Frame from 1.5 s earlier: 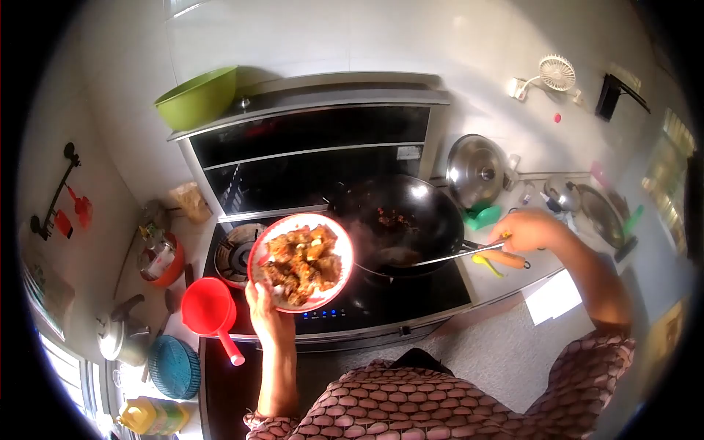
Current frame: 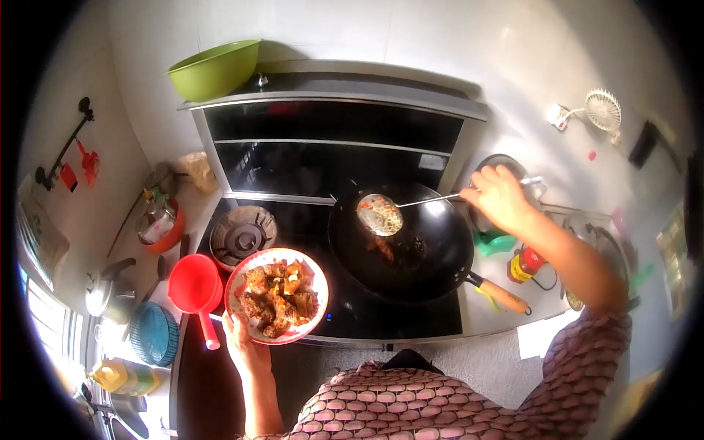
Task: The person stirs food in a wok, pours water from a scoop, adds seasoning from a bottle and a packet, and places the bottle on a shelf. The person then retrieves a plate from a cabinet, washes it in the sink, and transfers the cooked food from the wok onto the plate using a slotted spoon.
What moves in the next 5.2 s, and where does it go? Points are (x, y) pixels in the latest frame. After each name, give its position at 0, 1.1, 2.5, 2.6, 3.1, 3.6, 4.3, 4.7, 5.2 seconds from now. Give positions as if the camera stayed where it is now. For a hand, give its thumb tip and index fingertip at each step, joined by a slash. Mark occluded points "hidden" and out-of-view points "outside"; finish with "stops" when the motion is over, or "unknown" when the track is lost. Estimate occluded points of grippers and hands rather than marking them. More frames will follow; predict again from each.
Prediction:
red-rimmed plate of cooked food: (277, 296) (278, 293) (388, 263) (390, 260) (392, 259) (322, 282) (270, 305) (273, 306) (277, 309)
long-handled metal ladle: (424, 201) (420, 251) (470, 259) (475, 256) (489, 227) (472, 269) (467, 210) (444, 196) (445, 184)
left hand: (236, 316)/(238, 300) (235, 312)/(234, 293) (355, 258)/(353, 251) (357, 260)/(353, 251) (354, 267)/(356, 255) (270, 296)/(278, 279) (226, 334)/(227, 309) (230, 336)/(232, 311) (235, 339)/(237, 319)
right hand: (480, 200)/(480, 197) (474, 281)/(467, 268) (574, 309)/(571, 290) (575, 310)/(572, 294) (600, 301)/(597, 286) (535, 278)/(527, 266) (510, 207)/(505, 208) (493, 195)/(491, 193) (487, 178)/(489, 178)

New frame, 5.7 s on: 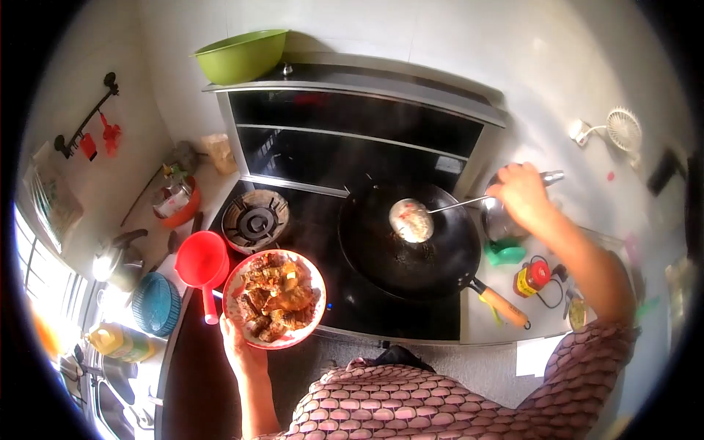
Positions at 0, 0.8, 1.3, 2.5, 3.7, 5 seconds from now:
red-rimmed plate of cooked food: (275, 299) (273, 302) (277, 302) (314, 267) (267, 288) (270, 290)
long-handled metal ladle: (454, 206) (422, 250) (421, 250) (462, 245) (425, 267) (376, 311)
left hand: (229, 321)/(233, 304) (232, 324)/(233, 307) (233, 320)/(238, 304) (268, 280)/(276, 265) (224, 307)/(229, 285) (226, 299)/(235, 285)
right hand: (504, 198)/(500, 199) (484, 272)/(475, 257) (465, 290)/(463, 273) (534, 306)/(532, 288) (472, 298)/(464, 290) (449, 394)/(457, 386)

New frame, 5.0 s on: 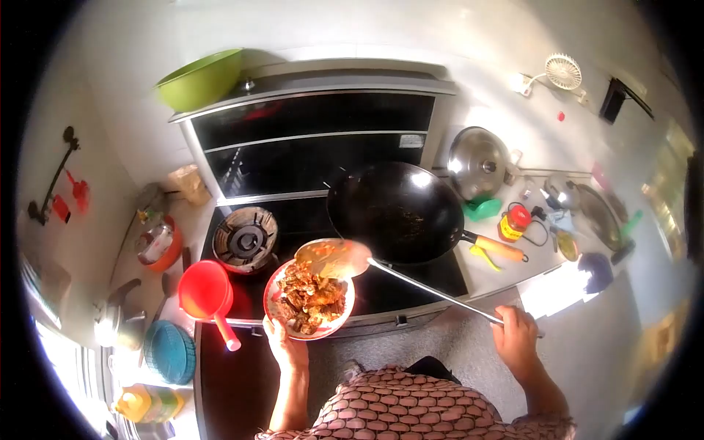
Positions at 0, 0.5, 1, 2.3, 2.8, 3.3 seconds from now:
red-rimmed plate of cooked food: (309, 298) (300, 292) (288, 297) (280, 302) stops
long-handled metal ladle: (412, 282) (428, 234) (440, 258) (328, 299) (318, 248) (382, 228)
left hand: (277, 321)/(275, 305) (273, 317)/(268, 311) (274, 315)/(264, 318) (307, 321)/(340, 283) (327, 338)/(357, 314) (368, 351)/(383, 347)
right hand: (495, 327)/(499, 318) (561, 321)/(552, 317) (554, 320)/(538, 306) (423, 343)/(406, 316) (422, 337)/(410, 304) (460, 312)/(445, 282)

